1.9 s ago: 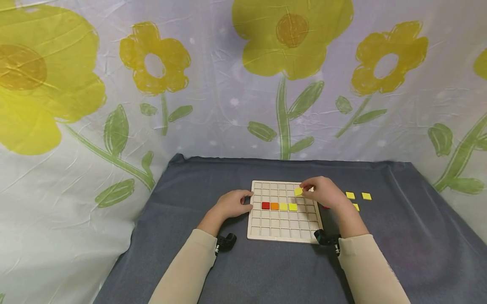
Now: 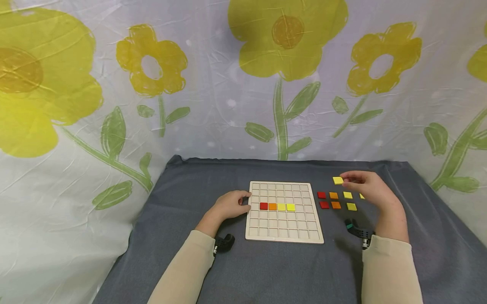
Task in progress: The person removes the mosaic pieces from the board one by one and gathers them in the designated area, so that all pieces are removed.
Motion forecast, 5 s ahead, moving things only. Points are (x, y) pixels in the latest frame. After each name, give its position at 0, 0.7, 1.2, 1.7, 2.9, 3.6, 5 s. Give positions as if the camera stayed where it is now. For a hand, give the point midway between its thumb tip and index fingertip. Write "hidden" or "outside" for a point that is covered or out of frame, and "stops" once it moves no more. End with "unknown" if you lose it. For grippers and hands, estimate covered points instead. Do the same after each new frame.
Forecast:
bright yellow square tile: (338, 180) (360, 189) (368, 203) (366, 206) hidden (366, 205) (366, 205)
right hand: (332, 180) (354, 188) (364, 202) (363, 204) (314, 182) (286, 188) (261, 207)

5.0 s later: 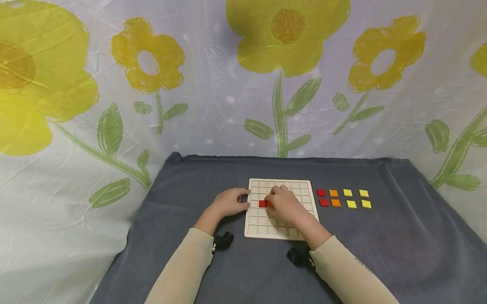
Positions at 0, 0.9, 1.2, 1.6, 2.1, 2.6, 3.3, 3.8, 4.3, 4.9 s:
red square tile: (263, 203) (261, 203) (262, 202) (269, 201) (283, 201) (302, 200) (329, 204) (327, 212) stops
right hand: (260, 205) (257, 202) (259, 201) (264, 201) (279, 201) (297, 200) (323, 204) (323, 211) (321, 209) (309, 193)

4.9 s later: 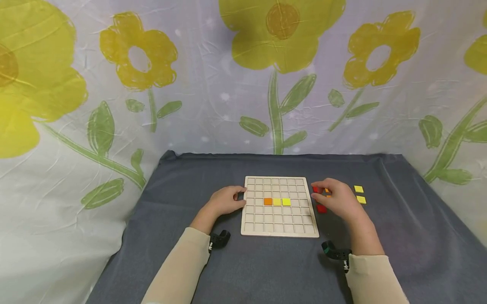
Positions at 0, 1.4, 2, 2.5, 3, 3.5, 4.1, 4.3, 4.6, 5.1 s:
orange square tile: (268, 201) (268, 201) (268, 202) (268, 201) (268, 202) (268, 201) (273, 193) (281, 190) (293, 186) (312, 184)
right hand: (305, 190) (261, 204) (262, 202) (263, 201) (265, 201) (263, 202) (270, 194) (276, 190) (288, 186) (307, 184)

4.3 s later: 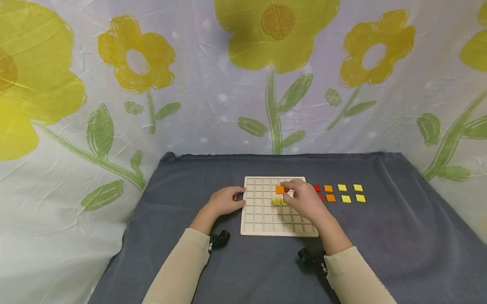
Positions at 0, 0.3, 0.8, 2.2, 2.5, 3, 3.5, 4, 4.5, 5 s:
orange square tile: (280, 189) (291, 186) (311, 183) (334, 207) stops
right hand: (275, 189) (287, 185) (306, 183) (329, 205) (329, 204) (316, 187) (294, 186) (276, 194) (270, 201) (272, 202)

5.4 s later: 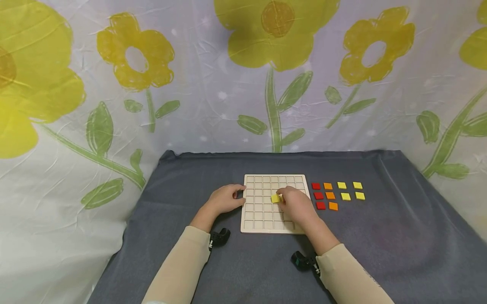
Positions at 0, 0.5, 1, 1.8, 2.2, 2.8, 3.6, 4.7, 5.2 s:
pale yellow square tile: (275, 198) (277, 192) (291, 182) (321, 179) (334, 182) (349, 200) (349, 207) stops
right hand: (272, 198) (274, 193) (287, 183) (317, 181) (329, 184) (344, 200) (346, 201) (303, 185) (284, 193)

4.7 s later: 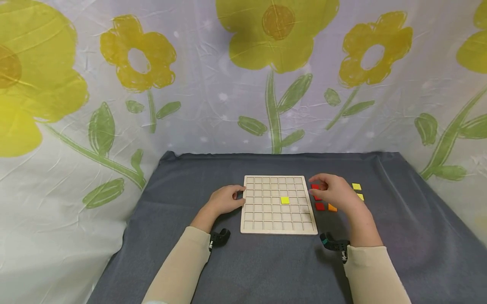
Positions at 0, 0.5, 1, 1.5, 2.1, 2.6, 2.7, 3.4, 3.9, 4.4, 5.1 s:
bright yellow square tile: (285, 200) (285, 200) (285, 200) (284, 200) (284, 199) (285, 195) (287, 193) (305, 184) (324, 181) (344, 184) (361, 203)
right hand: (302, 186) (283, 194) (279, 200) (279, 201) (280, 198) (283, 195) (283, 194) (301, 184) (318, 183) (339, 185) (357, 203)

